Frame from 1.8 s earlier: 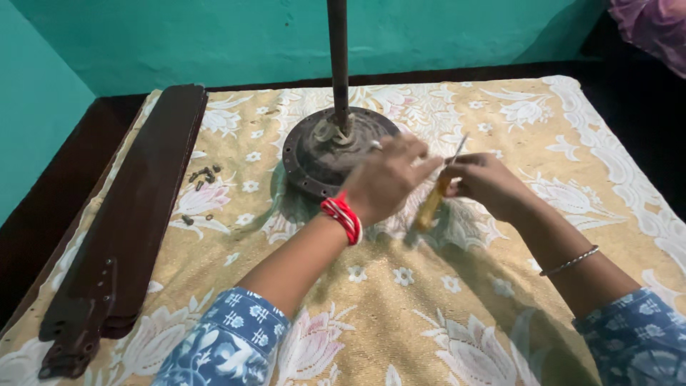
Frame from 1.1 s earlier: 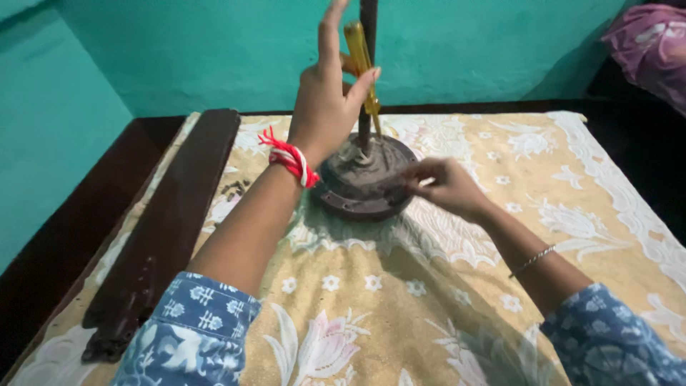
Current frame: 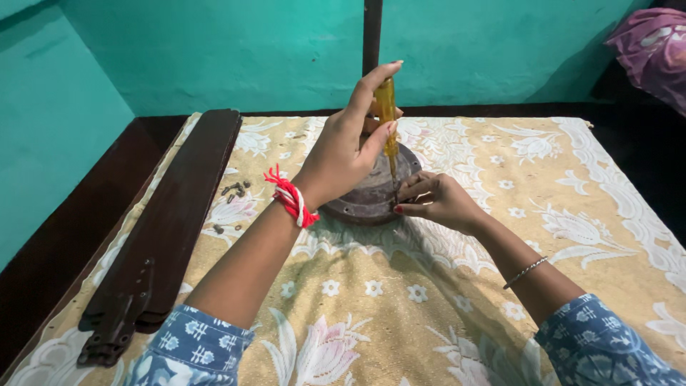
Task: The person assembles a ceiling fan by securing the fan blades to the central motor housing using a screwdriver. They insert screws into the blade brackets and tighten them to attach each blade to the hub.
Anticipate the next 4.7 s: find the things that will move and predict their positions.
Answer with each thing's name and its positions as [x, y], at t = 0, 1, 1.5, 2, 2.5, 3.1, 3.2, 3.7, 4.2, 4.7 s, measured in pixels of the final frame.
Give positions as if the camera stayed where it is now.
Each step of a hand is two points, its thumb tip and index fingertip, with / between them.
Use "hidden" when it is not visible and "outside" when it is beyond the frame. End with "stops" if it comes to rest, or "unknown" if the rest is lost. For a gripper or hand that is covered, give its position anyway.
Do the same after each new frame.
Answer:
yellow-handled screwdriver: [390, 134] [399, 136] [396, 138] [393, 139] [394, 137] [399, 136] [405, 133] [407, 134] stops
left hand: [395, 126]/[395, 64] [410, 121]/[423, 67] [409, 120]/[418, 71] [407, 122]/[417, 69] [405, 118]/[414, 59] [423, 107]/[425, 57] [424, 104]/[420, 51] [430, 84]/[431, 52] [442, 94]/[445, 60] [438, 88]/[441, 58]

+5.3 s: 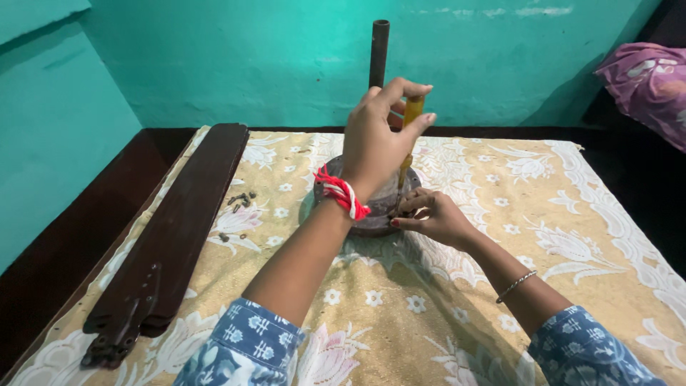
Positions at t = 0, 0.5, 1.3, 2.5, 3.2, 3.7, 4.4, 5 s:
yellow-handled screwdriver: [407, 154] [412, 152] [400, 152] [404, 157] [415, 152] [429, 155] [416, 154] [404, 153]
left hand: [426, 119]/[420, 91] [435, 119]/[435, 84] [418, 117]/[415, 82] [423, 123]/[412, 101] [435, 134]/[430, 107] [452, 136]/[466, 93] [441, 125]/[449, 89] [424, 129]/[425, 94]

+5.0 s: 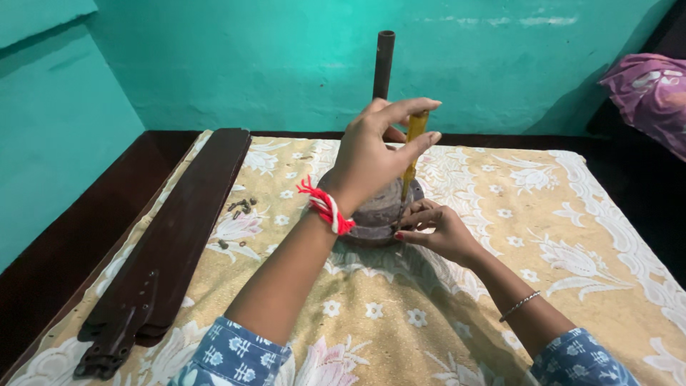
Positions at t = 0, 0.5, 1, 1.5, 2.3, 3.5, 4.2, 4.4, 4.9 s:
yellow-handled screwdriver: [409, 166] [416, 164] [416, 176] [411, 167] [416, 166] [411, 164] [417, 168] [415, 166] [423, 170]
left hand: [430, 142]/[431, 107] [431, 137]/[444, 92] [440, 151]/[445, 119] [433, 133]/[444, 102] [426, 143]/[443, 106] [431, 140]/[430, 104] [442, 145]/[439, 115] [439, 142]/[431, 109] [452, 143]/[454, 117]

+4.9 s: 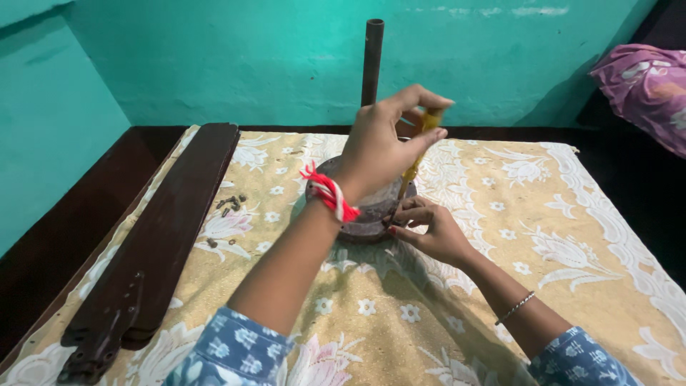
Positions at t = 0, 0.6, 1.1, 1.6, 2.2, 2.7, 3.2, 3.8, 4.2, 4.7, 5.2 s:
yellow-handled screwdriver: [414, 164] [409, 167] [411, 162] [408, 166] [411, 168] [414, 171] hidden hidden hidden hidden [384, 177]
left hand: [443, 136]/[445, 109] [437, 130]/[435, 108] [429, 123]/[439, 99] [434, 121]/[430, 109] [446, 122]/[443, 104] [444, 133]/[455, 121] [425, 92]/[425, 130] [395, 87]/[400, 124] [403, 96]/[405, 139] [422, 100]/[420, 147] [388, 94]/[386, 140]
right hand: [394, 231]/[393, 223] [396, 231]/[392, 222] [397, 231]/[391, 221] [397, 231]/[392, 222] [398, 232]/[391, 222] [397, 231]/[392, 223] [394, 231]/[393, 223] [391, 231]/[389, 225] [386, 234]/[388, 224] [386, 239]/[390, 229] [387, 243]/[382, 228]

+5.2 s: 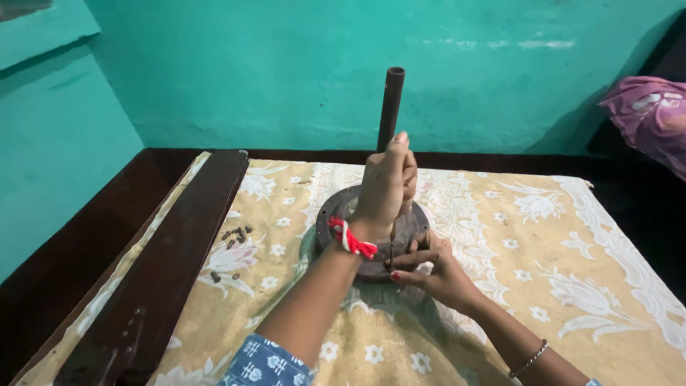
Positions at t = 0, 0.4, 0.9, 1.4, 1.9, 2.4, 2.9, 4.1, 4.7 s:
yellow-handled screwdriver: [396, 218] [392, 226] [391, 219] [391, 212] [404, 236] hidden hidden [325, 213] [295, 299]
left hand: [400, 135]/[398, 179] [378, 136]/[391, 181] [422, 154]/[421, 197] [399, 141]/[395, 187] [442, 161]/[424, 200] [410, 156]/[421, 186] [403, 144]/[416, 176] [274, 145]/[293, 158] [293, 244]/[287, 244]
right hand: [397, 280]/[392, 264] [397, 277]/[394, 263] [400, 274]/[399, 263] [397, 282]/[390, 266] [396, 286]/[390, 273] [406, 273]/[402, 263] [406, 273]/[401, 266] [412, 267]/[411, 257] [418, 250]/[413, 255]

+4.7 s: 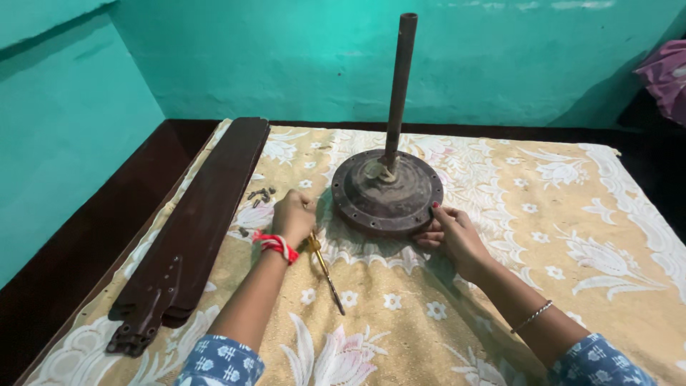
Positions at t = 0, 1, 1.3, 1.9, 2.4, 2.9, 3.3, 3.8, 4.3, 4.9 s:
round fan motor housing with downrod: [387, 190] [390, 188] [394, 196] stops
left hand: [313, 200]/[307, 200] [338, 182]/[340, 196] [344, 187]/[338, 210] [350, 190]/[346, 212] [359, 205]/[350, 229] [352, 204]/[344, 218] [272, 181]/[264, 180] [233, 211]/[231, 212] [248, 227]/[235, 213] [251, 212]/[245, 208]
right hand: [437, 206]/[431, 212] [445, 189]/[433, 199] [449, 180]/[438, 197] [443, 181]/[434, 191] [451, 181]/[444, 182] [449, 169]/[454, 165] [331, 211]/[326, 193] [261, 224]/[253, 222] [261, 227]/[254, 222] [269, 216]/[260, 212]

